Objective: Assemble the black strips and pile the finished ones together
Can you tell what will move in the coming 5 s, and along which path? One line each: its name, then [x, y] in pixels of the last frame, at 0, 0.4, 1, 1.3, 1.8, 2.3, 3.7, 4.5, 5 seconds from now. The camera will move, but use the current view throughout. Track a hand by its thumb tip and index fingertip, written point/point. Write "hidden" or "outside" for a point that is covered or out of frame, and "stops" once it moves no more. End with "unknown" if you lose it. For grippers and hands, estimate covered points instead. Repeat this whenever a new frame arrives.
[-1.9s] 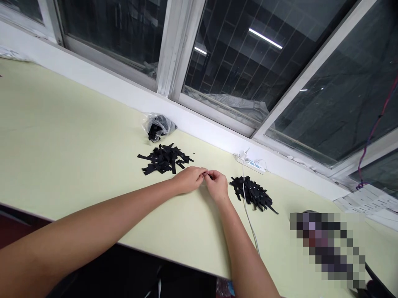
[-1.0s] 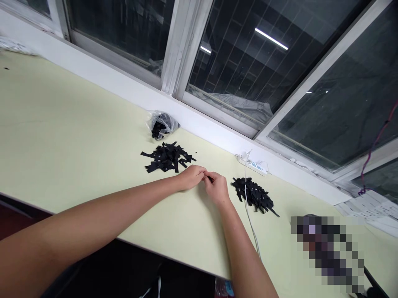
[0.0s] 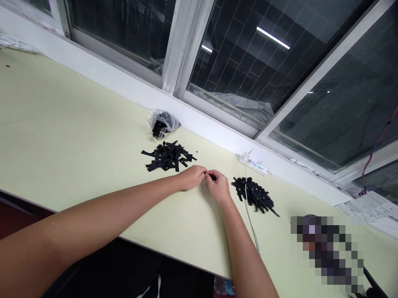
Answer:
black fabric strip: [210, 175] [211, 175] [210, 177] [213, 171] [217, 169] [212, 171] [210, 169] stops
left hand: [204, 174]/[206, 180] [204, 170]/[208, 169] [210, 170]/[205, 178] [208, 168]/[210, 172] [210, 170]/[210, 171] [210, 172]/[211, 173] [207, 168]/[210, 170] [204, 163]/[207, 165] [204, 164]/[207, 166]
right hand: [207, 175]/[204, 174] [212, 176]/[210, 177] [211, 176]/[211, 179] [215, 172]/[215, 174] [218, 170]/[219, 171] [214, 172]/[214, 173] [212, 171]/[210, 170] [207, 181]/[205, 182] [207, 180]/[207, 183]

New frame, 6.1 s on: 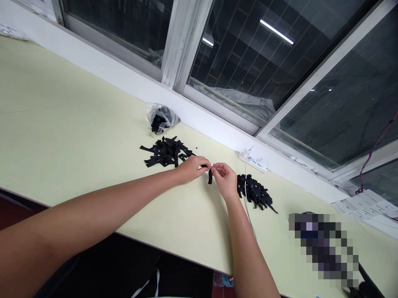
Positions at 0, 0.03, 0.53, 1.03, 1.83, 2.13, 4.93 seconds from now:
black fabric strip: [210, 173] [210, 173] [207, 169] [207, 170] hidden hidden [190, 169]
left hand: [208, 168]/[211, 171] [208, 168]/[211, 171] [207, 170]/[209, 171] [207, 171]/[208, 170] [210, 174]/[209, 174] [209, 177]/[210, 179] [207, 184]/[208, 186]
right hand: [212, 168]/[213, 167] [212, 168]/[213, 167] [208, 170]/[211, 168] [208, 171]/[211, 168] [299, 202]/[303, 204] [329, 244]/[333, 249] unknown

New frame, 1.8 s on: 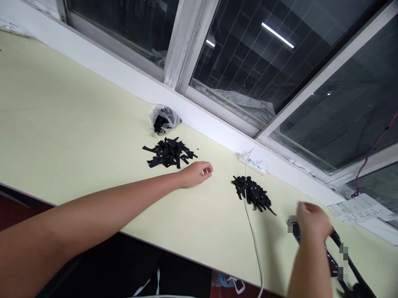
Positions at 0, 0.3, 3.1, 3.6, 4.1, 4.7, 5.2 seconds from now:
smartphone: [330, 261] [318, 251] hidden [315, 255] [309, 237] [308, 236] [311, 240]
left hand: [211, 175]/[210, 175] [210, 178]/[211, 179] [207, 185]/[209, 186] stops
right hand: [297, 203]/[300, 206] [325, 245]/[329, 250] unknown

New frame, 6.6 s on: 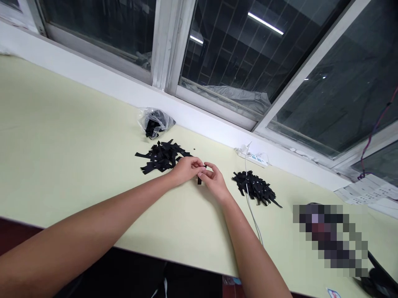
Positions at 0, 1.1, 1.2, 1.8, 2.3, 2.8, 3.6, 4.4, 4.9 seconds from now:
black fabric strip: [200, 176] [206, 173] [206, 174] [209, 168] [207, 174] [206, 175] [208, 174] [211, 169] [210, 171]
left hand: [204, 169]/[203, 170] [207, 167]/[202, 165] [208, 168]/[203, 166] [204, 167]/[206, 163] [202, 176]/[210, 178] [200, 173]/[205, 179] [197, 162]/[201, 158] [204, 163]/[209, 162] [207, 174]/[208, 174]
right hand: [198, 173]/[203, 165] [200, 174]/[205, 166] [201, 174]/[204, 167] [208, 168]/[208, 169] [207, 175]/[199, 175] [205, 175]/[198, 176] [207, 174]/[207, 176] [212, 169]/[212, 169] [210, 171]/[208, 172]

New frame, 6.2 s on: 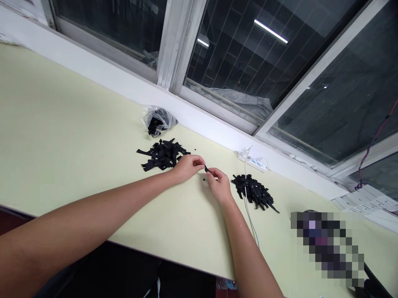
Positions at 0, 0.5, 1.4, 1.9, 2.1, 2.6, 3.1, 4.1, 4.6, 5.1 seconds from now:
black fabric strip: [206, 169] [205, 163] [203, 163] [203, 164] [202, 163] [207, 176] [206, 176] [204, 172] [207, 175] [254, 178]
left hand: [203, 166]/[205, 167] [201, 161]/[202, 163] [199, 163]/[201, 164] [199, 164]/[203, 165] [199, 163]/[202, 165] [205, 177]/[209, 180] [205, 175]/[208, 177] [207, 175]/[207, 174] [207, 177]/[207, 177] [198, 157]/[199, 156]
right hand: [207, 174]/[205, 172] [205, 181]/[201, 180] [206, 181]/[205, 180] [207, 180]/[206, 180] [207, 181]/[204, 178] [211, 172]/[209, 171] [208, 174]/[207, 175] [207, 175]/[206, 174] [207, 176]/[207, 176] [257, 181]/[256, 179]

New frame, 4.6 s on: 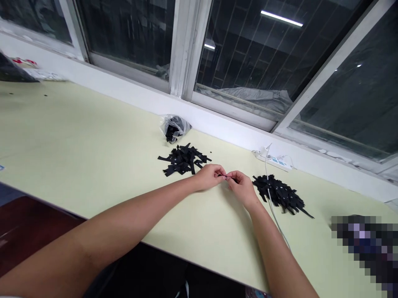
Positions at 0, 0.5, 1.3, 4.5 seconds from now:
black fabric strip: [225, 176] [278, 177] hidden hidden
black fabric strip: hidden hidden [207, 160] [225, 177]
left hand: [225, 178]/[226, 178] [214, 158]/[216, 158] [204, 161]/[205, 163] [220, 181]/[225, 181]
right hand: [226, 177]/[225, 177] [281, 180]/[280, 179] [258, 172]/[257, 170] unknown

